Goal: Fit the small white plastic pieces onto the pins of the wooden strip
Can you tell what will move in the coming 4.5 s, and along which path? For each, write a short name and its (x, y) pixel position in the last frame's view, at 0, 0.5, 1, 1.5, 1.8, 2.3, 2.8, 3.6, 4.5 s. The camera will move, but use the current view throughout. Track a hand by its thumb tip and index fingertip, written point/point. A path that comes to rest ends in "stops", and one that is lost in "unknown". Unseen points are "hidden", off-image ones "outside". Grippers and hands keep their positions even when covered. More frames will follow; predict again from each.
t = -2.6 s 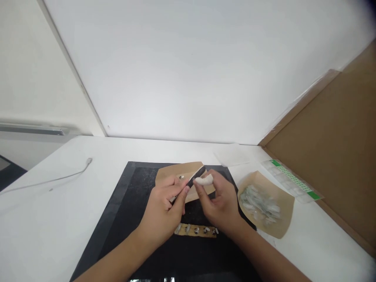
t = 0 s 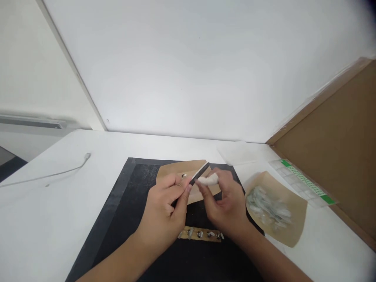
black nail file: (193, 180) (195, 181) (196, 181) (197, 182) (196, 183) (157, 158) (146, 171) (148, 187) (148, 187)
translucent artificial nail tip: (196, 181) (198, 182) (205, 180) (204, 178) (203, 178) (208, 175) (203, 185) (202, 191) (207, 200)
left hand: (189, 187)/(194, 201) (190, 188)/(196, 198) (190, 190)/(202, 178) (191, 192)/(204, 182) (190, 192)/(198, 194) (157, 161)/(156, 147) (144, 168)/(145, 174) (199, 194)/(207, 196) (206, 198)/(205, 203)
right hand: (201, 179)/(205, 186) (200, 183)/(205, 188) (208, 181)/(212, 185) (206, 181)/(210, 185) (207, 181)/(212, 191) (211, 177)/(211, 178) (205, 184)/(206, 186) (207, 188)/(210, 193) (205, 200)/(210, 200)

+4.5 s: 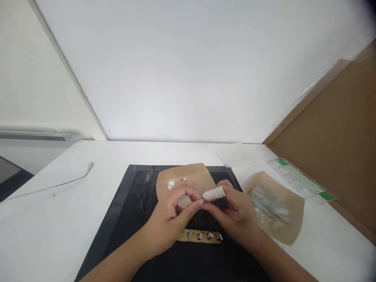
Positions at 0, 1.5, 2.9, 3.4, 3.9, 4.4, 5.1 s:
translucent artificial nail tip: (203, 201) (208, 219) (200, 235) (201, 235) (200, 235) (201, 236) (202, 241)
left hand: (201, 200)/(201, 205) (202, 215)/(197, 222) (188, 248)/(180, 250) (188, 249)/(181, 251) (187, 248)/(183, 250) (189, 246)/(186, 249) (206, 250)/(197, 244)
right hand: (201, 201)/(207, 201) (204, 232)/(215, 214) (196, 254)/(208, 233) (196, 247)/(213, 235) (194, 248)/(213, 237) (193, 248)/(209, 238) (210, 225)/(214, 207)

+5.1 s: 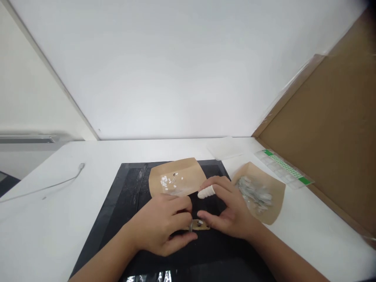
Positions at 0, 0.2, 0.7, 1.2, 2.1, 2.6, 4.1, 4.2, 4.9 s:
left hand: (194, 234)/(186, 230) (197, 247)/(191, 231) (196, 232)/(188, 230) (198, 229)/(188, 233) (199, 226)/(189, 237) (196, 225)/(184, 228) (198, 247)/(187, 220) (198, 245)/(186, 221) (195, 228)/(192, 218)
right hand: (198, 212)/(201, 196) (209, 194)/(209, 188) (206, 195)/(206, 193) (204, 204)/(203, 196) (218, 199)/(212, 212) (203, 203)/(211, 207) (203, 225)/(202, 216) (203, 225)/(202, 216) (202, 223)/(202, 212)

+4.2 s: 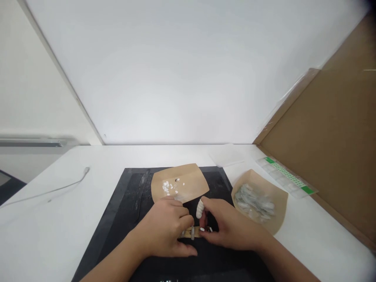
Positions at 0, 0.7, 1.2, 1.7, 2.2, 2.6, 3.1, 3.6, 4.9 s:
small metal pin with white putty: (202, 230) (202, 226) (206, 220) (201, 228) (202, 224) (201, 221) (199, 221) (200, 217) (199, 208)
left hand: (200, 253)/(187, 229) (196, 237)/(193, 226) (208, 264)/(200, 221) (202, 234)/(209, 228) (199, 224)/(207, 224) (197, 221)/(204, 221) (197, 219)/(200, 223) (195, 212)/(197, 218) (196, 210)/(202, 208)
right hand: (205, 233)/(203, 224) (204, 231)/(203, 219) (201, 227)/(211, 207) (201, 231)/(205, 215) (202, 224)/(204, 215) (199, 219)/(203, 213) (196, 222)/(202, 215) (198, 221)/(201, 211) (200, 210)/(208, 212)

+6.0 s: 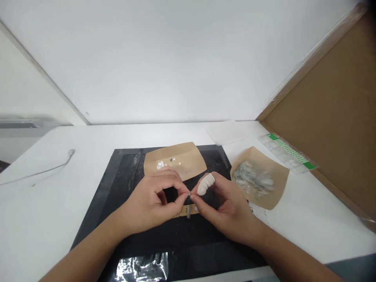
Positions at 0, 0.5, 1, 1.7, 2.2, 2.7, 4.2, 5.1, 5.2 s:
small metal pin with white putty: (190, 194) (189, 195) (189, 197) (190, 195) (191, 194) (192, 192) (196, 206) stops
left hand: (184, 196)/(189, 198) (183, 198)/(188, 199) (183, 198)/(186, 201) (188, 198)/(190, 197) (187, 201)/(194, 195) (186, 194)/(185, 201) (195, 217)/(194, 202) (192, 214)/(183, 210) (191, 213)/(183, 210)
right hand: (194, 196)/(201, 198) (193, 197)/(199, 199) (192, 198)/(201, 198) (193, 199)/(202, 195) (193, 197)/(203, 194) (193, 192)/(199, 194) (197, 209)/(199, 201) (200, 206)/(199, 204) (200, 206)/(199, 204)

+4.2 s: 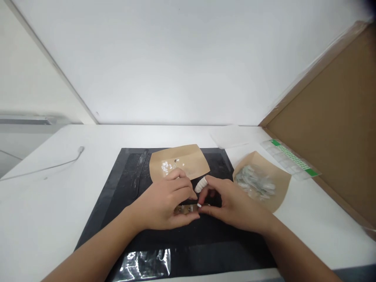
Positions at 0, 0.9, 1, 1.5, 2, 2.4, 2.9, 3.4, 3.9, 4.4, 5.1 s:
small metal pin with white putty: hidden (209, 205) (209, 205) (208, 204) (210, 194) (208, 199) (201, 198) (201, 195) (199, 190) (188, 181) (191, 184)
left hand: (199, 215)/(198, 201) (195, 213)/(186, 209) (194, 212)/(187, 209) (193, 212)/(186, 209) (191, 216)/(189, 207) (199, 207)/(200, 200) (197, 203)/(205, 201) (196, 196)/(205, 198) (189, 191)/(198, 193) (180, 183)/(187, 184) (183, 187)/(190, 188)
right hand: (201, 209)/(202, 201) (203, 206)/(202, 204) (203, 206)/(202, 204) (210, 205)/(212, 203) (207, 197)/(210, 193) (202, 205)/(207, 193) (199, 200)/(204, 190) (203, 195)/(206, 193) (201, 197)/(203, 189) (253, 208)/(256, 192) (274, 198)/(277, 193)

